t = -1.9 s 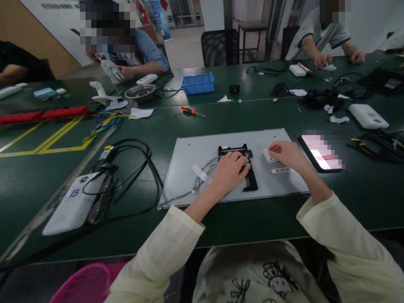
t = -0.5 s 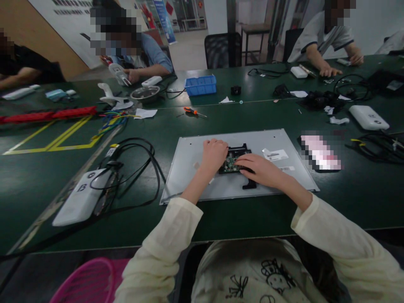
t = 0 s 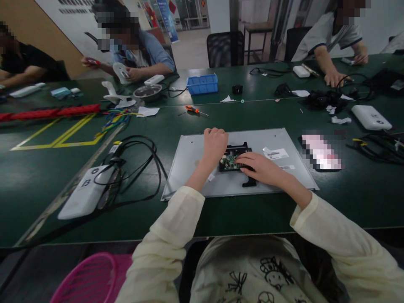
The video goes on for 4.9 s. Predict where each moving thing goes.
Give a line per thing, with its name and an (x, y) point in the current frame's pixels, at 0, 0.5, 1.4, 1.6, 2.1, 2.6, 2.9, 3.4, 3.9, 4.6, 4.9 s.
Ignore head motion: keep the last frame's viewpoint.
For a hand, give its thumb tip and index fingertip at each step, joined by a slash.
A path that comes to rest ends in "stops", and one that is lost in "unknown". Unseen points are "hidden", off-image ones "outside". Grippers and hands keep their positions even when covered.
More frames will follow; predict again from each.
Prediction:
long white tape strip: (209, 176) (209, 176) (204, 173) (199, 164) (197, 161) hidden hidden hidden hidden hidden hidden
left hand: (225, 138)/(227, 143) (223, 138)/(227, 138) (198, 163)/(201, 162) (190, 153)/(197, 153) (201, 145)/(207, 140) (225, 138)/(227, 135) (227, 141)/(228, 138) (225, 139)/(227, 138) (225, 137)/(226, 137) (225, 139)/(227, 138) (226, 142)/(226, 139)

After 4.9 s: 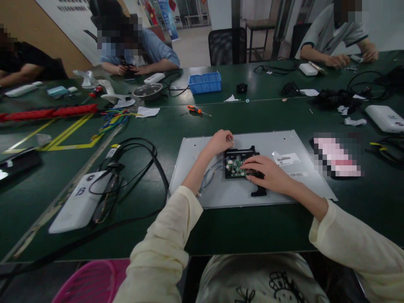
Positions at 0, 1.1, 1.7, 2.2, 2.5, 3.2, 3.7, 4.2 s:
left hand: (232, 144)/(233, 141) (227, 144)/(231, 146) (228, 144)/(231, 145) (227, 138)/(231, 138) (241, 152)/(243, 149) (255, 173)/(253, 163) stops
right hand: (248, 177)/(240, 170) (249, 177)/(240, 170) (248, 177)/(240, 169) (249, 177)/(240, 170) (264, 159)/(256, 150) (278, 157)/(276, 156) (274, 160)/(274, 156) (276, 160)/(273, 161)

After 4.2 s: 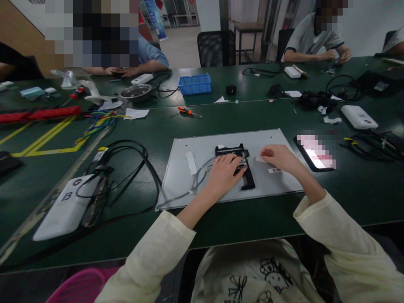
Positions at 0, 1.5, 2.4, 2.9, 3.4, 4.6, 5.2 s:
long white tape strip: (191, 163) (191, 163) (193, 163) (191, 162) (201, 179) hidden hidden
translucent white tape strip: (260, 159) (253, 164) (252, 166) (253, 166) hidden (241, 151) (241, 151)
left hand: (243, 169)/(242, 161) (244, 174)/(250, 167) (190, 160)/(191, 149) (182, 153)/(185, 152) (194, 170)/(196, 169) (204, 175)/(205, 177) (200, 161)/(201, 161)
right hand: (263, 157)/(261, 159) (253, 161)/(252, 163) (244, 166)/(241, 167) (245, 164)/(241, 166) (234, 178)/(224, 170) (210, 211)/(201, 194) (208, 198)/(200, 181)

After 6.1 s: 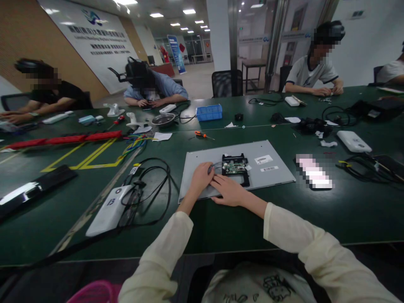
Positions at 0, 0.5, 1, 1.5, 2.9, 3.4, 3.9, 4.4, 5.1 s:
long white tape strip: hidden (214, 181) (216, 189) (215, 188) (198, 177) stops
translucent white tape strip: (249, 168) (249, 168) (252, 179) (263, 171) (268, 163) stops
left hand: (213, 168)/(214, 164) (208, 170)/(207, 163) (209, 177)/(210, 170) (207, 181)/(206, 183) (238, 167)/(238, 158) (233, 159)/(233, 149) (233, 161)/(235, 154) (232, 163)/(233, 160) (230, 163)/(230, 161)
right hand: (212, 200)/(208, 183) (253, 177)/(254, 165) (255, 185)/(251, 179) (266, 172)/(260, 168) (245, 185)/(240, 173) (245, 185)/(240, 173) (246, 186)/(240, 174) stops

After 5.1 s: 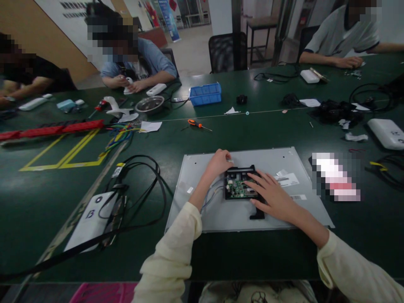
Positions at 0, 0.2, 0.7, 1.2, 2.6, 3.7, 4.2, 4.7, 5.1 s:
small white tape piece: (231, 162) (232, 161) (226, 155) stops
left hand: (231, 164)/(231, 160) (231, 164)/(232, 162) (222, 157)/(222, 150) (201, 166)/(192, 179) (203, 183)/(204, 193) (269, 266)/(275, 208) (264, 267)/(274, 213) (262, 262)/(272, 217) (245, 203)/(240, 172)
right hand: (253, 201)/(245, 183) (253, 201)/(245, 183) (253, 201)/(245, 183) (272, 164)/(290, 174) (264, 186)/(258, 190) (248, 223)/(243, 232) (235, 233)/(242, 237) (253, 270)/(219, 210) (253, 201)/(245, 170)

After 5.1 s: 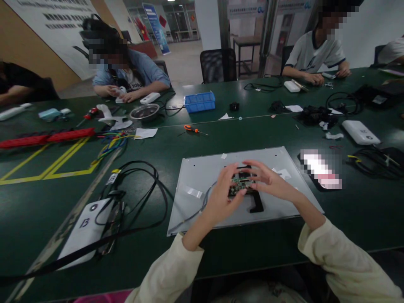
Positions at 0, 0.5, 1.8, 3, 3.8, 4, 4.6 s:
translucent white tape strip: (277, 172) (277, 172) (271, 168) (267, 172) (283, 174) stops
left hand: (246, 193)/(239, 166) (237, 199)/(233, 165) (234, 175)/(234, 161) (234, 178)/(236, 167) (224, 157)/(230, 153) (224, 157)/(228, 153) (226, 154)/(228, 154)
right hand: (253, 191)/(244, 164) (249, 195)/(244, 168) (273, 169)/(270, 162) (266, 168)/(262, 167) (251, 183)/(245, 167) stops

